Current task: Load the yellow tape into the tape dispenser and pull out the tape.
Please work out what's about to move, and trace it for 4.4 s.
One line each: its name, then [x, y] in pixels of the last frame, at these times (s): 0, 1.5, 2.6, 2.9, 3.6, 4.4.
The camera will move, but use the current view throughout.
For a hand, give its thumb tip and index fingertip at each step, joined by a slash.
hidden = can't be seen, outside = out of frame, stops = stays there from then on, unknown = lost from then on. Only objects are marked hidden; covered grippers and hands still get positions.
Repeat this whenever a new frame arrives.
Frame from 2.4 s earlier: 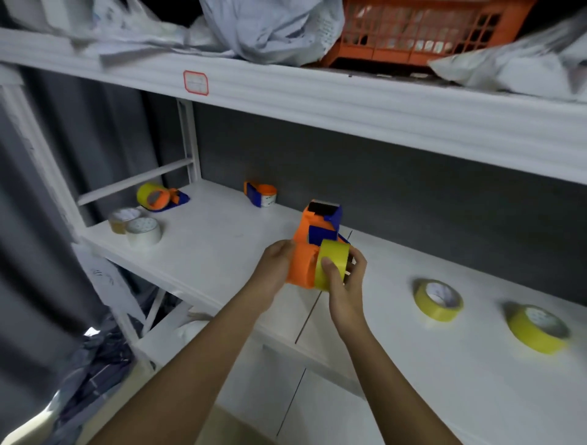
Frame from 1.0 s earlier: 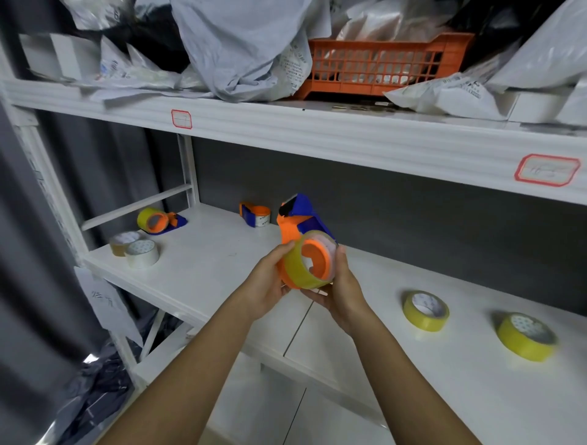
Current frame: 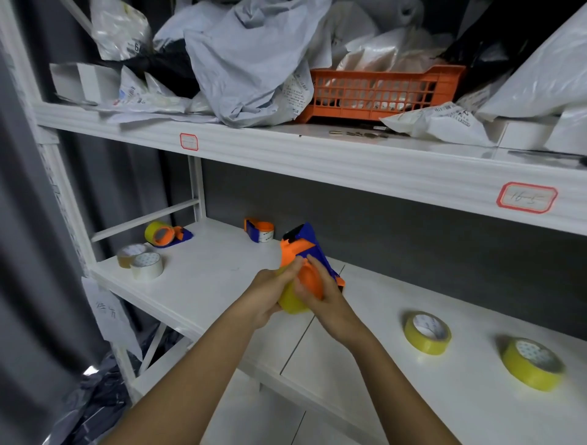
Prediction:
orange and blue tape dispenser: [304, 258] [282, 242] [269, 244] [273, 242] [274, 242] [273, 237]
yellow tape roll: [298, 287] [271, 272] [256, 269] [261, 266] stops
left hand: [300, 254]/[304, 270] [266, 262]/[275, 255] [252, 256]/[266, 256] [258, 251]/[267, 249] [256, 250]/[264, 252] [257, 245]/[264, 250]
right hand: [292, 280]/[304, 253] [263, 277]/[284, 246] [257, 261]/[267, 247] [260, 259]/[267, 243] [260, 264]/[269, 245] [260, 253]/[265, 239]

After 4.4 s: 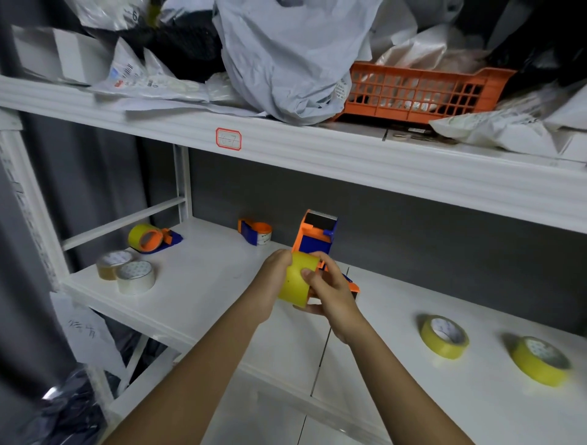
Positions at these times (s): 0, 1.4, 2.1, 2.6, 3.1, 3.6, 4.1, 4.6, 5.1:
orange and blue tape dispenser: [312, 249] [319, 321] [317, 325] stops
yellow tape roll: [299, 278] [321, 357] [316, 361] stops
left hand: [294, 258]/[297, 263] [322, 362]/[321, 331] [318, 363]/[314, 332] [317, 364]/[314, 331] [316, 363]/[313, 331] [316, 367]/[311, 332] [315, 368]/[313, 334] [316, 366]/[315, 337] [318, 363]/[316, 336]
right hand: [301, 269]/[305, 252] [325, 339]/[324, 346] [318, 337]/[314, 344] [317, 339]/[314, 342] [314, 337]/[311, 341] [312, 340]/[309, 345] [313, 354]/[315, 359] [313, 347]/[313, 354] [313, 338]/[309, 340]

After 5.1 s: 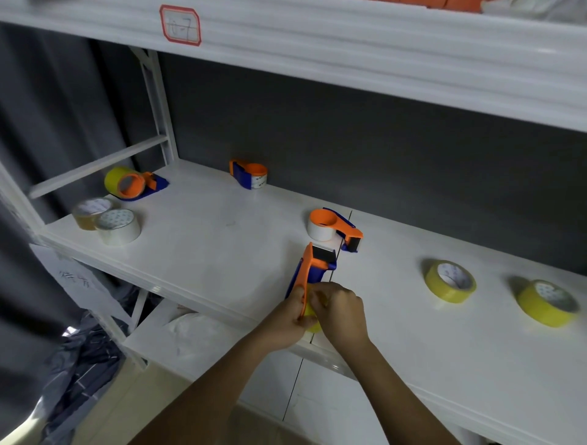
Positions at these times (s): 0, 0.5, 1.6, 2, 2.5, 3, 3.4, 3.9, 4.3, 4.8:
left hand: [317, 314]/[315, 286] [316, 310]/[319, 290] [313, 318]/[311, 285] [310, 289]/[310, 281] [304, 286]/[311, 285] [302, 289]/[305, 287] [306, 289]/[309, 288] [299, 287]/[307, 286] [310, 290]/[314, 287] [312, 291]/[310, 285]
right hand: [312, 290]/[308, 292] [313, 294]/[308, 292] [323, 292]/[318, 293] [319, 295]/[313, 294] [316, 290]/[310, 280] [311, 303]/[306, 298] [316, 303]/[312, 293] [309, 309]/[309, 308] [315, 319]/[318, 318] [325, 304]/[321, 304]

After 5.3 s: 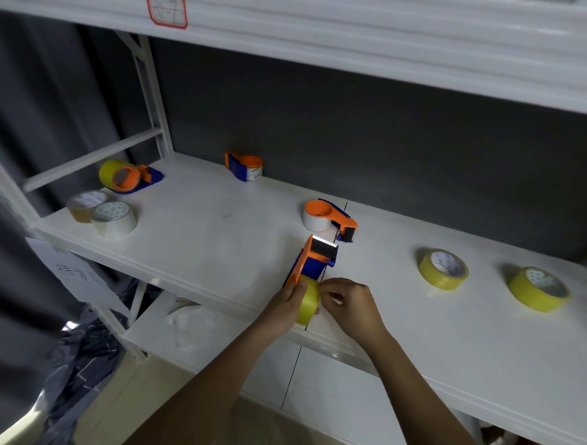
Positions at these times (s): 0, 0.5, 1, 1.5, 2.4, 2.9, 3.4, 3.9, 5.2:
yellow tape roll: [306, 301] [302, 300] [302, 298] [300, 298] [298, 297] [296, 296] [296, 294] [298, 295] [303, 300]
left hand: [304, 278]/[312, 280] [300, 281]/[311, 283] [302, 276]/[309, 281] [296, 275]/[307, 282] [294, 274]/[304, 287] [294, 272]/[304, 283] [292, 270]/[304, 282] [294, 270]/[306, 279] [298, 276]/[300, 273]
right hand: [322, 295]/[315, 295] [319, 293]/[316, 296] [317, 284]/[314, 288] [315, 282]/[312, 285] [311, 296]/[306, 289] [317, 307]/[312, 299] [307, 279]/[307, 284] [310, 285]/[304, 284] [307, 286]/[302, 281]

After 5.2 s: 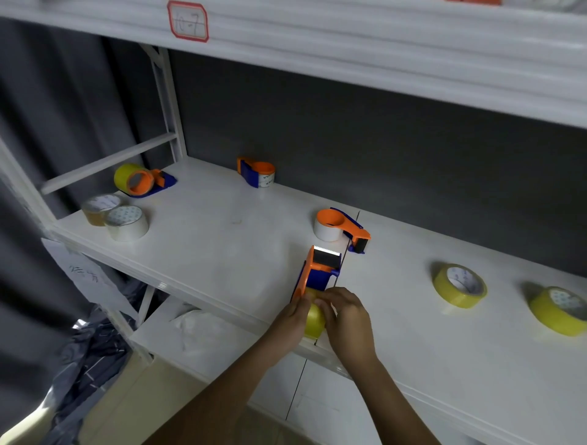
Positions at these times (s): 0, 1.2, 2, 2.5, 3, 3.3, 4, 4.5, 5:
orange and blue tape dispenser: [316, 279] [320, 269] [323, 247] [330, 241] [323, 238] [318, 238] [309, 248] [302, 253] [298, 278]
yellow tape roll: [314, 315] [308, 302] [311, 284] [315, 278] [308, 276] [301, 280] [299, 287] [303, 280] [301, 280]
left hand: [310, 291]/[311, 287] [309, 276]/[315, 292] [308, 254]/[316, 271] [315, 247]/[319, 266] [308, 243]/[312, 252] [305, 240]/[309, 262] [305, 255]/[316, 269] [300, 237]/[322, 252] [329, 264]/[316, 263]
right hand: [319, 301]/[313, 296] [322, 290]/[317, 292] [332, 278]/[325, 271] [343, 261]/[325, 257] [322, 250]/[314, 254] [316, 251]/[310, 252] [324, 247]/[317, 240] [315, 227]/[309, 229] [324, 228]/[318, 231]

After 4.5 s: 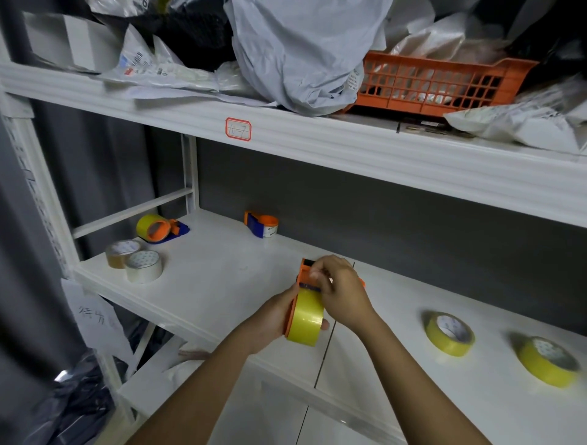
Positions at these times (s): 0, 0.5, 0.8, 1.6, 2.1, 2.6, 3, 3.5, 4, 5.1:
orange and blue tape dispenser: [305, 294] [302, 315] [303, 347] [317, 342] [321, 347] [326, 349] [326, 350] [335, 333] [332, 316] [322, 281]
yellow tape roll: [305, 317] [305, 316] [305, 329] [300, 339] [306, 339] [312, 338] [311, 336] [315, 334] [312, 318] [301, 283]
left hand: [304, 279]/[322, 293] [329, 302]/[318, 302] [320, 327]/[311, 311] [307, 342]/[294, 323] [311, 343]/[307, 316] [323, 339]/[311, 322] [324, 340]/[311, 324] [320, 343]/[314, 323] [316, 306]/[303, 309] [299, 270]/[296, 274]
right hand: [317, 270]/[312, 272] [324, 271]/[319, 274] [335, 310]/[324, 310] [351, 333]/[341, 328] [351, 338]/[344, 332] [353, 345]/[344, 338] [356, 341]/[347, 335] [367, 333]/[361, 330] [368, 304]/[359, 307] [367, 290]/[359, 289]

